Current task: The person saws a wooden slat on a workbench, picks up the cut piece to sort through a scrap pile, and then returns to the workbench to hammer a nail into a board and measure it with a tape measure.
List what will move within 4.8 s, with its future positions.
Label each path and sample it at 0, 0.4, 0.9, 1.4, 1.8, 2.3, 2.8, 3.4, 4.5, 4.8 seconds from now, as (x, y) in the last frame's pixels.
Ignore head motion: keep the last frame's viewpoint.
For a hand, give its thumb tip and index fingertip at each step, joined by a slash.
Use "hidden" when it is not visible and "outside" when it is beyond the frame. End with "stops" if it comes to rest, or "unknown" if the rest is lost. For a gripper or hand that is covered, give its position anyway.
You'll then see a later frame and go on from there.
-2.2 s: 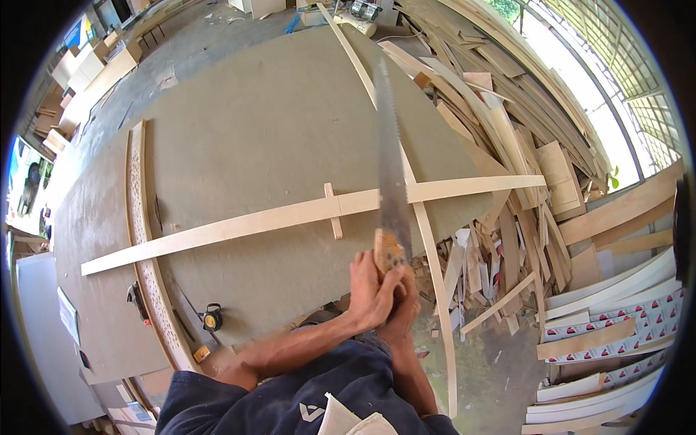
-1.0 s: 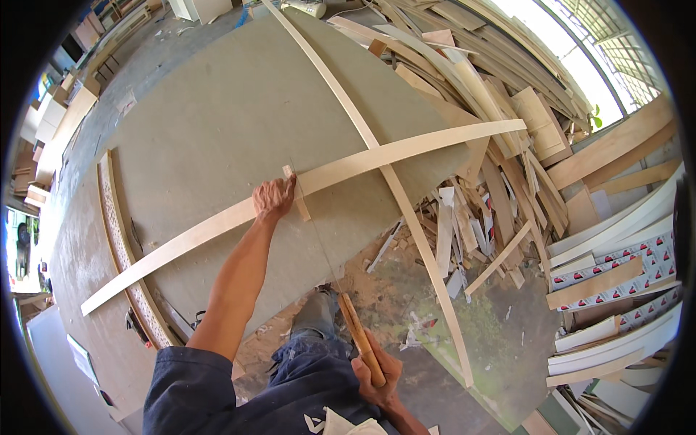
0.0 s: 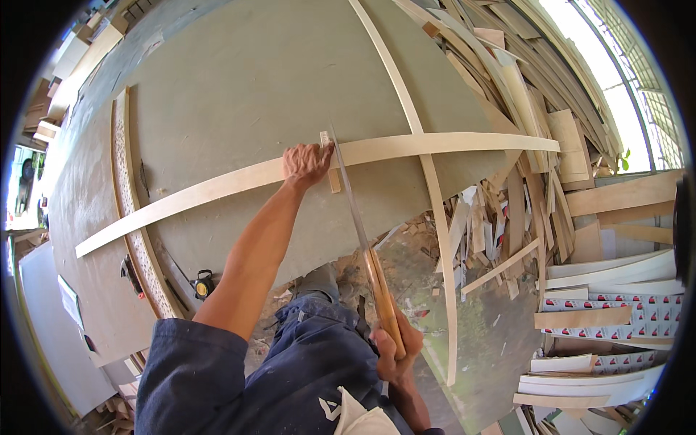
hand saw with wooden handle: (367, 250) (366, 269) (369, 280) (366, 284) (351, 228) (350, 225) (346, 211) (355, 261) (364, 291) (344, 202)
right hand: (382, 334)/(392, 300) (376, 347)/(390, 312) (375, 356)/(392, 323) (377, 356)/(392, 324) (359, 311)/(373, 281) (356, 307)/(371, 276) (352, 292)/(369, 263) (361, 336)/(378, 305) (367, 366)/(388, 334) (346, 285)/(364, 256)

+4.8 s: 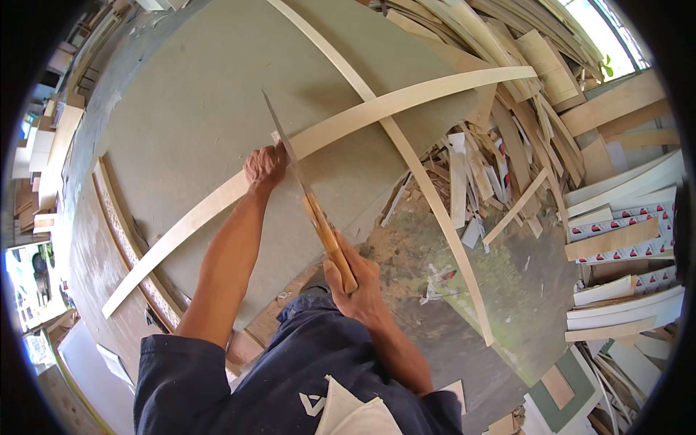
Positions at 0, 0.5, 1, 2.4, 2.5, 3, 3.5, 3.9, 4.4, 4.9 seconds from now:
hand saw with wooden handle: (306, 191) (306, 190) (307, 192) (333, 237) (307, 192) (310, 193) (308, 190) (341, 250) (348, 266) (350, 273)
right hand: (331, 272)/(342, 239) (332, 276)/(341, 244) (333, 274)/(343, 239) (358, 311)/(367, 277) (336, 276)/(344, 241) (339, 273)/(346, 241) (337, 274)/(343, 240) (364, 321)/(372, 289) (368, 330)/(376, 298) (371, 337)/(379, 304)

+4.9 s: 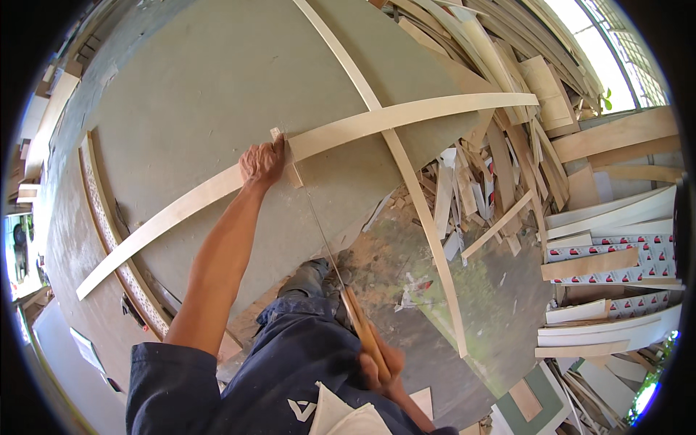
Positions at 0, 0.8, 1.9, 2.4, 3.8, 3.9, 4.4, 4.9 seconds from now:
hand saw with wooden handle: (340, 281) (306, 206) (321, 240) (314, 224) (299, 181) (306, 205) (303, 192) (304, 191)
right hand: (358, 345)/(367, 313) (327, 287)/(338, 256) (338, 309)/(349, 277) (333, 303)/(343, 270) (316, 275)/(328, 239) (322, 293)/(336, 257) (317, 281)/(331, 247) (321, 284)/(335, 250)

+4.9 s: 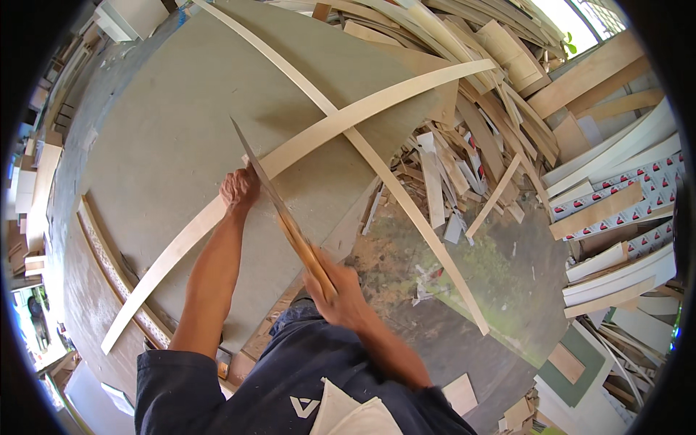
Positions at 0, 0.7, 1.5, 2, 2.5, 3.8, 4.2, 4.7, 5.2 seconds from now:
hand saw with wooden handle: (278, 207) (331, 283) (278, 205) (279, 204) (281, 203) (330, 281) (315, 260) (315, 254) (312, 251)
right hand: (313, 289)/(319, 255) (363, 351)/(370, 314) (312, 281)/(317, 247) (310, 281)/(315, 249) (314, 287)/(318, 253) (366, 348)/(372, 310) (345, 325)/(351, 289) (345, 318)/(349, 283) (342, 317)/(347, 282)

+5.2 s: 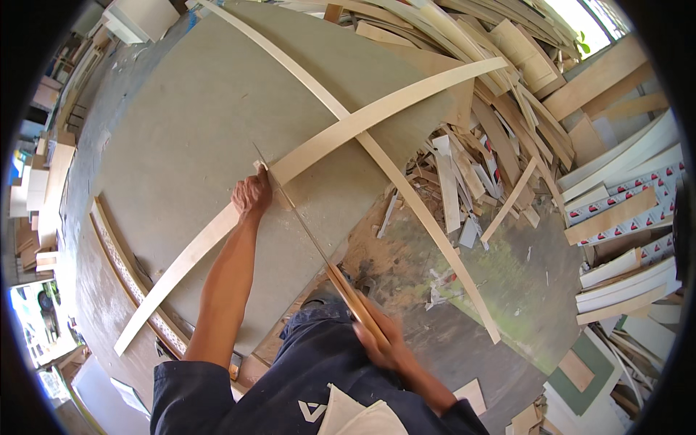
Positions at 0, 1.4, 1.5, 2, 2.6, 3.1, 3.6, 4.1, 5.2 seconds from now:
hand saw with wooden handle: (325, 259) (319, 252) (310, 236) (338, 282) (338, 274) (352, 298) (330, 268) (309, 241) (300, 222)
right hand: (353, 325)/(360, 290) (353, 316)/(357, 283) (343, 303)/(347, 271) (374, 355)/(380, 319) (379, 351)/(384, 315) (385, 366)/(391, 333) (364, 338)/(372, 303) (342, 308)/(347, 274) (334, 288)/(339, 256)

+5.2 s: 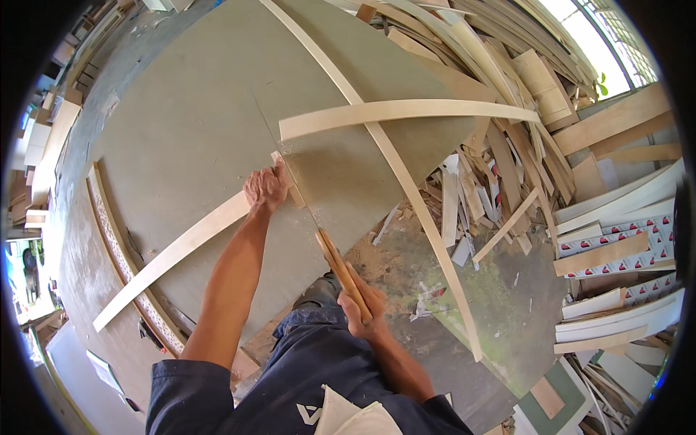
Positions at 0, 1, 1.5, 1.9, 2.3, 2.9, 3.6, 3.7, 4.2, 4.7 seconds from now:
hand saw with wooden handle: (316, 226) (340, 145) (306, 119) (248, 143) (252, 153) stops
wide pale wooden slat: (182, 247) (186, 251) (174, 274) (179, 281) (183, 296) (180, 290) (189, 280) (191, 276) (188, 278) (210, 278)
small wooden block: (290, 185) (291, 159) (307, 197) (313, 208) (304, 214) stops
left hand: (278, 162)/(271, 177) (302, 181)/(289, 165) (309, 213)/(303, 201) (323, 220)/(310, 215) (313, 261)/(275, 282) (305, 264)/(306, 261) (299, 245)/(303, 244) (285, 248)/(287, 244) (278, 246)/(285, 246) (260, 255)/(270, 252)
right hand: (339, 294)/(348, 264) (435, 290)/(408, 278) (424, 160)/(401, 186) (312, 118)/(298, 134) (306, 143)/(298, 149) (308, 259)/(310, 260) (309, 231)/(320, 234) (310, 228)/(320, 229) (327, 235)/(331, 226) (375, 208)/(375, 199)

